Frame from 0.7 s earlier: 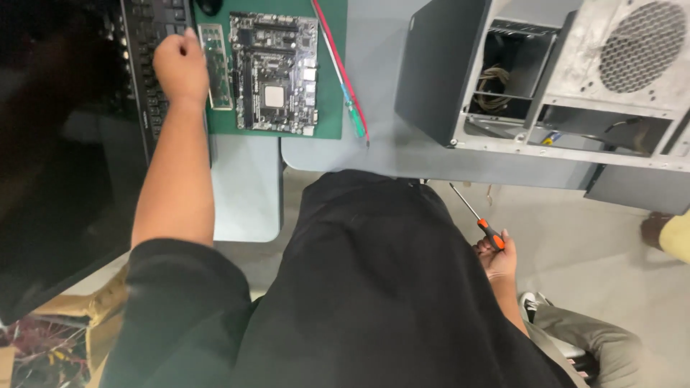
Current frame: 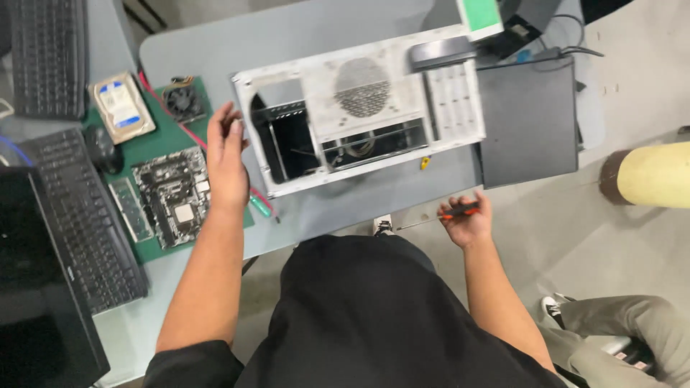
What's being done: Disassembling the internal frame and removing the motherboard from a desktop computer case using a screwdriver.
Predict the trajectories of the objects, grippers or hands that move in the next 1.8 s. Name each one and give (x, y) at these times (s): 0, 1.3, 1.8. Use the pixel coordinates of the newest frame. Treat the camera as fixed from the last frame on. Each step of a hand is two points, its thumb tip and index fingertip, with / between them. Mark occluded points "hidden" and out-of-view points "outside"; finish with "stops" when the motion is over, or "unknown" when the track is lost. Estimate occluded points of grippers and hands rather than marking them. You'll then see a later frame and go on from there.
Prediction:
orange and black screwdriver: (451, 214) (445, 181) (437, 178)
open metal computer case: (361, 110) (361, 110) (380, 130)
left hand: (237, 123)/(234, 105) (229, 104)/(236, 85) (265, 169)/(273, 151)
right hand: (478, 191)/(465, 203) (463, 151)/(454, 154) (454, 151)/(437, 144)

